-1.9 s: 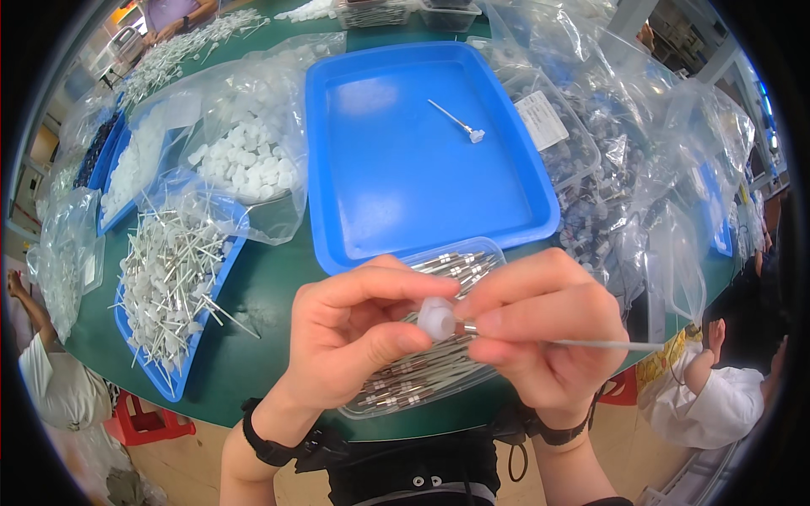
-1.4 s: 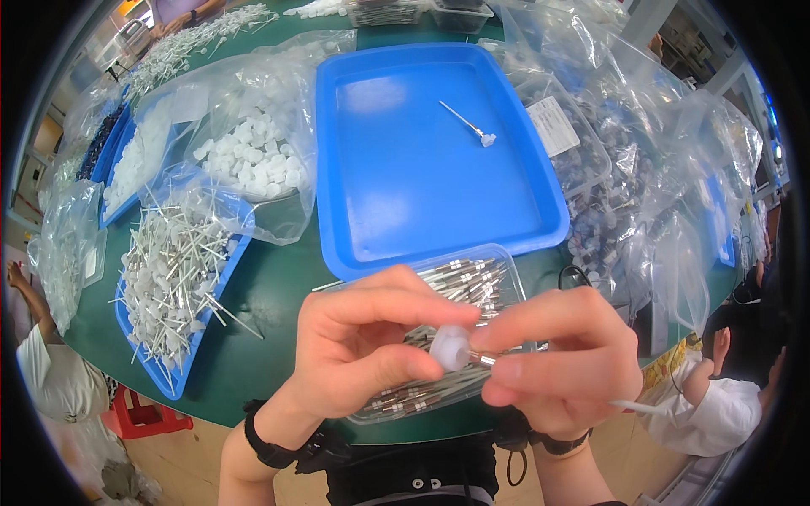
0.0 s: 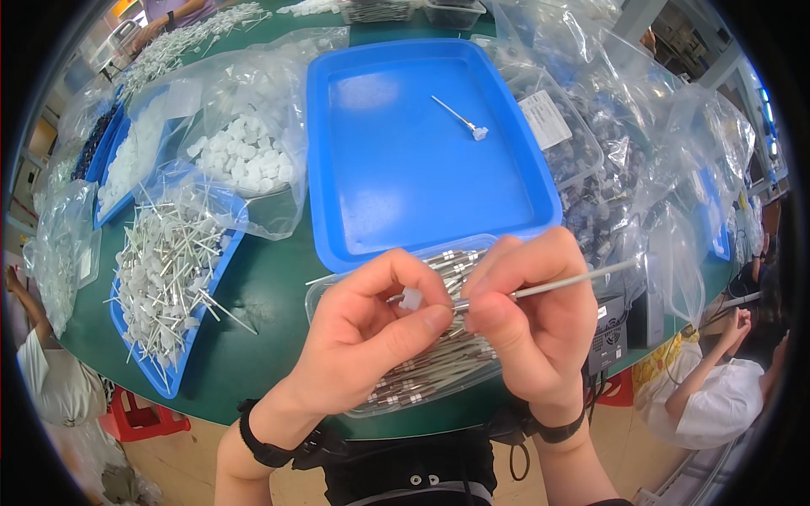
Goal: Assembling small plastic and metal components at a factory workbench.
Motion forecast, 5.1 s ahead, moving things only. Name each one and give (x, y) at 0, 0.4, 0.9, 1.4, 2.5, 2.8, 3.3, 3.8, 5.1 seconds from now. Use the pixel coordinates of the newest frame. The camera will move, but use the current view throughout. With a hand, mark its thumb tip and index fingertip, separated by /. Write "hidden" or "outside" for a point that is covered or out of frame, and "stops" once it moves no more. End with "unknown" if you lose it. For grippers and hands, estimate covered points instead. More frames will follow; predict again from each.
white plastic cap: (410, 300) (413, 302) (428, 322) hidden (459, 327) (459, 326) (458, 329) (457, 320) (453, 337)
thin white rod with metal tip: (542, 288) (537, 273) (515, 271) (532, 263) (579, 330) (579, 333) (579, 333) (577, 329) (584, 342)
left hand: (436, 319)/(438, 302) (435, 327)/(438, 306) (448, 340)/(455, 330) (435, 321)/(457, 304) (437, 345)/(458, 287) (440, 343)/(461, 292) (439, 342)/(467, 296) (443, 342)/(463, 287) (430, 356)/(455, 293)
right hand: (472, 304)/(481, 289) (489, 295)/(495, 280) (491, 295)/(492, 300) (500, 288)/(500, 294) (494, 377)/(528, 326) (485, 372)/(523, 327) (477, 373)/(516, 329) (469, 361)/(512, 322) (493, 397)/(510, 341)

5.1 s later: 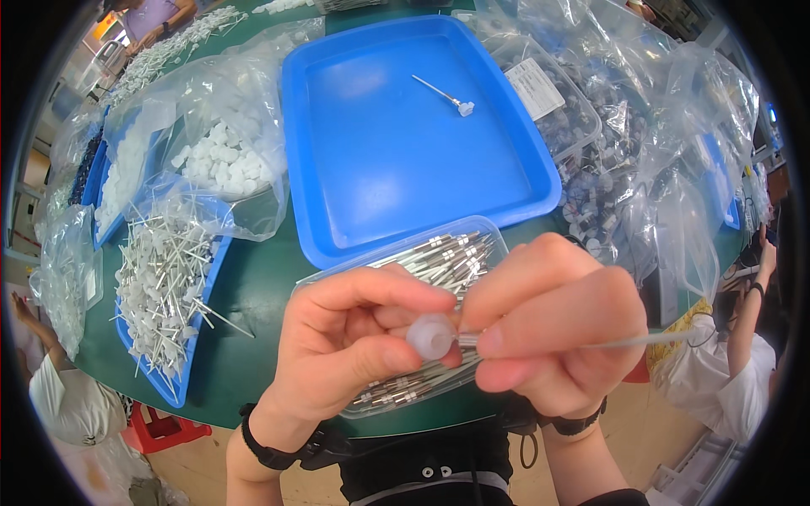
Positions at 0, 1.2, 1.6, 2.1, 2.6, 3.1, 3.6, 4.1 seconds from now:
white plastic cap: (430, 336) (433, 328) (437, 325) (436, 326) (435, 322) (436, 323) (430, 324) (402, 313)
thin white rod with metal tip: (577, 343) (573, 338) (574, 329) (575, 320) (572, 331) (571, 328) (556, 316) (525, 306)
left hand: (405, 359)/(431, 288) (421, 353)/(434, 285) (420, 354)/(425, 293) (418, 356)/(423, 293) (418, 356)/(419, 289) (420, 353)/(421, 289) (416, 347)/(416, 283) (413, 342)/(386, 287)
right hand: (468, 409)/(489, 343) (455, 368)/(486, 336) (446, 367)/(478, 330) (451, 367)/(479, 331) (445, 364)/(475, 326) (440, 358)/(472, 327) (436, 359)/(468, 323) (440, 324)/(462, 305)

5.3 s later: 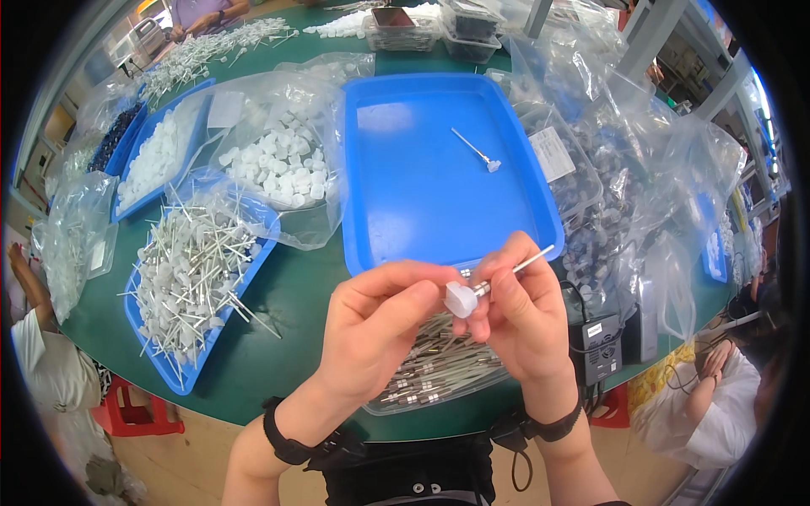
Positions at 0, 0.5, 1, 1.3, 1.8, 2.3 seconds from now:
white plastic cap: (461, 300) (468, 303) (452, 303) (442, 305) (500, 270) (508, 173)
thin white rod with metal tip: (513, 269) (507, 265) (512, 274) (508, 279) (540, 250) hidden
left hand: (431, 303)/(451, 278) (437, 302)/(458, 276) (435, 303)/(452, 286) (415, 292)/(436, 285) (443, 368)/(477, 360) outside
right hand: (502, 276)/(493, 273) (508, 267)/(489, 275) (494, 282)/(489, 280) (486, 288)/(485, 287) (535, 243)/(525, 252) (507, 223)/(519, 191)

